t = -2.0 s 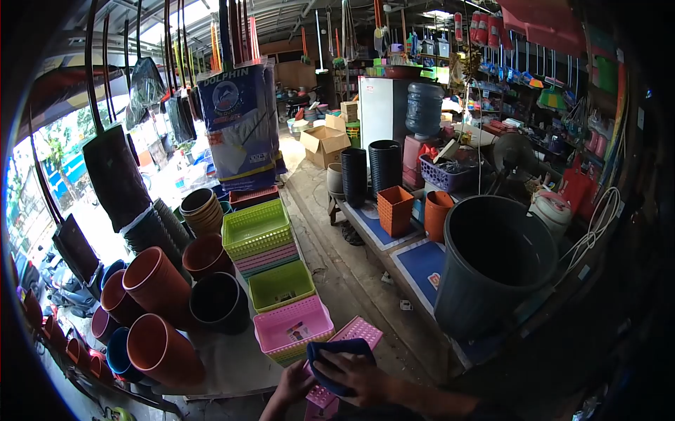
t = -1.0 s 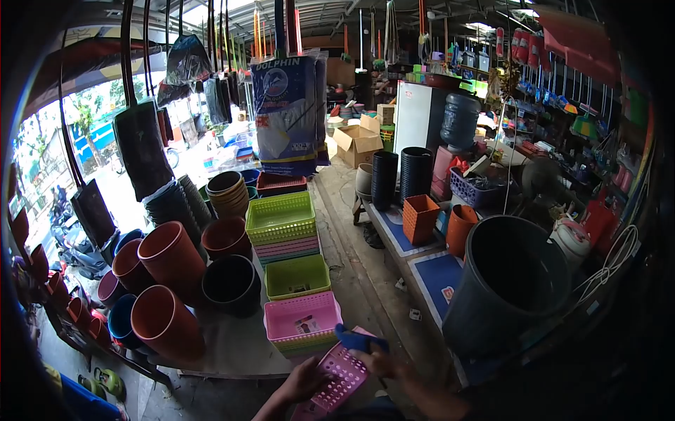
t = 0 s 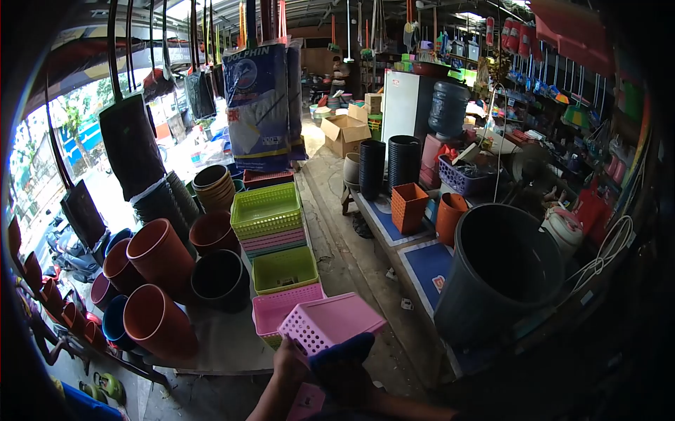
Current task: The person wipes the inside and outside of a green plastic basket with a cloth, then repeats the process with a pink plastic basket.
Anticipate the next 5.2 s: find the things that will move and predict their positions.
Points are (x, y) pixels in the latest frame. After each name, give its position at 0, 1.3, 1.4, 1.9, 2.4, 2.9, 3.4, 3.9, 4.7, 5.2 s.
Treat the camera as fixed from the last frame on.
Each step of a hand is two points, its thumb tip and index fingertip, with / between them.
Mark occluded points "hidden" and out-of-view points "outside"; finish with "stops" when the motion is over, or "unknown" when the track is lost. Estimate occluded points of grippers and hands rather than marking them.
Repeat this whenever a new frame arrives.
blue cloth: (343, 356) (388, 277) (367, 290) (380, 290) (311, 319) (326, 319) (330, 293) (325, 291) (332, 285) (322, 299)
pink plastic basket: (332, 327) (359, 322) (361, 312) (328, 310) (269, 322) (278, 343) (281, 302) (285, 304) (289, 309) (291, 311)
left hand: (286, 334)/(304, 326) (314, 318)/(331, 316) (313, 317)/(330, 313) (279, 324)/(295, 317) (284, 334)/(286, 324) (242, 365)/(227, 360) (246, 321)/(240, 317) (248, 317)/(244, 314) (254, 326)/(250, 321) (258, 328)/(252, 322)
right hand: (326, 388)/(316, 366) (369, 300)/(374, 272) (358, 326)/(354, 291) (375, 299)/(378, 293) (305, 356)/(293, 322) (324, 334)/(321, 316) (326, 299)/(327, 291) (318, 298)/(324, 283) (336, 287)/(339, 275) (323, 320)/(320, 297)

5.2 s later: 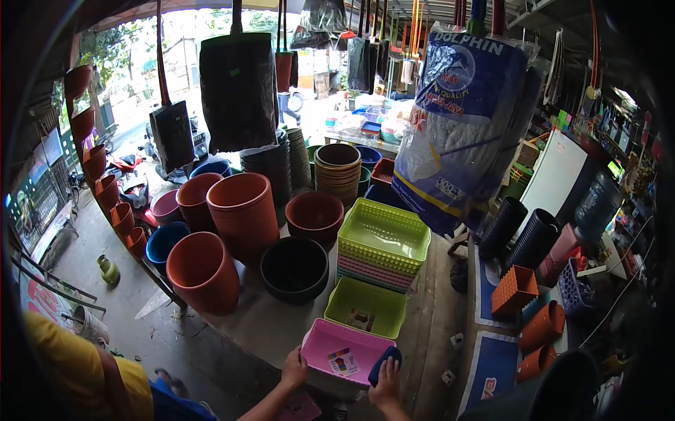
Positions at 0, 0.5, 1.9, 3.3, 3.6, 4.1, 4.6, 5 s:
blue cloth: (385, 364) (382, 371) (312, 409) (290, 403) outside (207, 419) (212, 409) (222, 400)
pink plastic basket: (299, 407) (299, 407) (294, 413) (248, 415) (242, 417) outside (223, 419) (208, 418)
left hand: (303, 354)/(301, 343) (297, 365)/(291, 350) outside outside/(205, 412) outside/(191, 414) outside/(175, 417) outside/(173, 414) outside/(162, 410)
right hand: (371, 384)/(385, 362) (370, 387)/(384, 366) (310, 403)/(315, 398) (294, 407)/(294, 395) outside outside outside/(202, 407) outside/(213, 396)

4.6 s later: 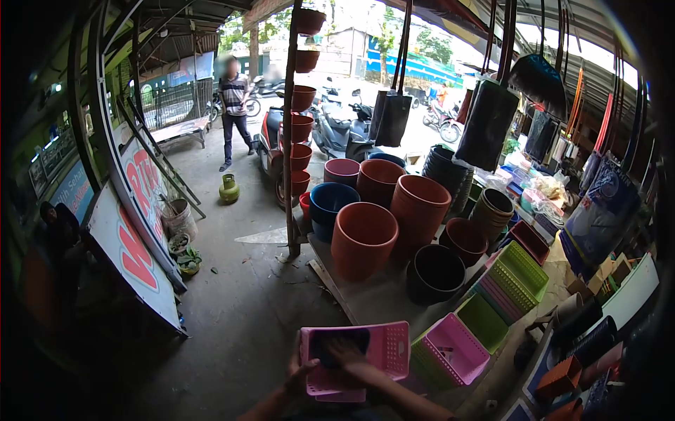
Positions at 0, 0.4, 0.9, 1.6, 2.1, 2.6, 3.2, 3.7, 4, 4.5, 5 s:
blue cloth: (339, 346) (361, 341) (359, 358) (325, 358) (324, 338) (373, 366) (394, 371) (419, 398) (426, 392) (432, 369) (438, 340)
pink plastic basket: (354, 357) (341, 350) (340, 347) (344, 363) (348, 359) (343, 360) (386, 369) (404, 380) (413, 391) (419, 375) (403, 378)
left hand: (315, 362)/(301, 334) (303, 354)/(293, 327) (302, 352)/(294, 325) (309, 363)/(298, 342) (296, 352)/(301, 335) (311, 364)/(300, 342) (363, 378)/(342, 358) (367, 388)/(360, 376) (390, 416)/(389, 405) (400, 386)/(397, 380) (384, 395)/(384, 386)
right hand: (331, 372)/(329, 340) (356, 368)/(355, 334) (364, 377)/(349, 365) (333, 343)/(317, 345) (327, 357)/(308, 343) (357, 385)/(359, 373) (412, 366)/(393, 366) (412, 413)/(401, 402) (424, 405)/(414, 391) (422, 391)/(423, 366) (434, 344)/(431, 345)

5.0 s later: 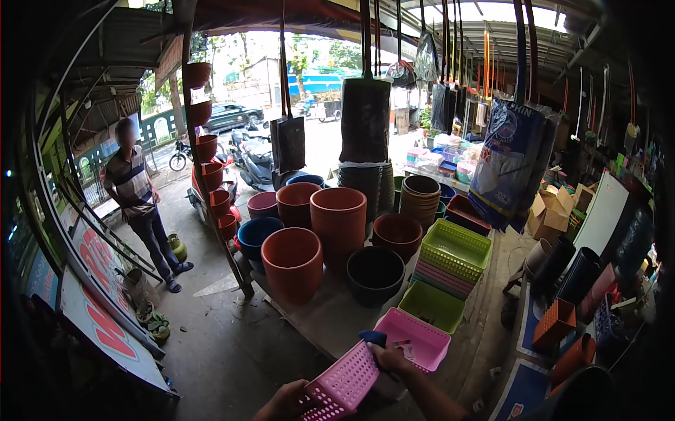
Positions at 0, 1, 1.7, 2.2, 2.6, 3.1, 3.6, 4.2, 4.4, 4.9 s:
blue cloth: (373, 339) (329, 377) (362, 343) (336, 337) (287, 379) (332, 363) (301, 377) (362, 367) (383, 369) (451, 354)
pink plastic basket: (342, 383) (314, 349) (307, 370) (307, 385) (302, 368) (295, 380) (271, 381) (306, 373) (324, 365) (399, 330)
left hand: (318, 401)/(316, 394) (277, 353)/(293, 346) (258, 387)/(284, 382) (255, 388)/(279, 383) (254, 386)/(271, 379) (254, 386)/(270, 382) (268, 377)/(276, 377) (262, 384)/(249, 377) (283, 381)/(283, 371) (349, 332)/(354, 322)
right hand: (368, 344)/(369, 345) (322, 412)/(311, 385) (362, 335)/(350, 346) (326, 346)/(335, 327) (297, 414)/(273, 387) (319, 383)/(323, 359) (299, 409)/(283, 377) (356, 380)/(361, 364) (372, 376)/(379, 365) (443, 355)/(445, 351)

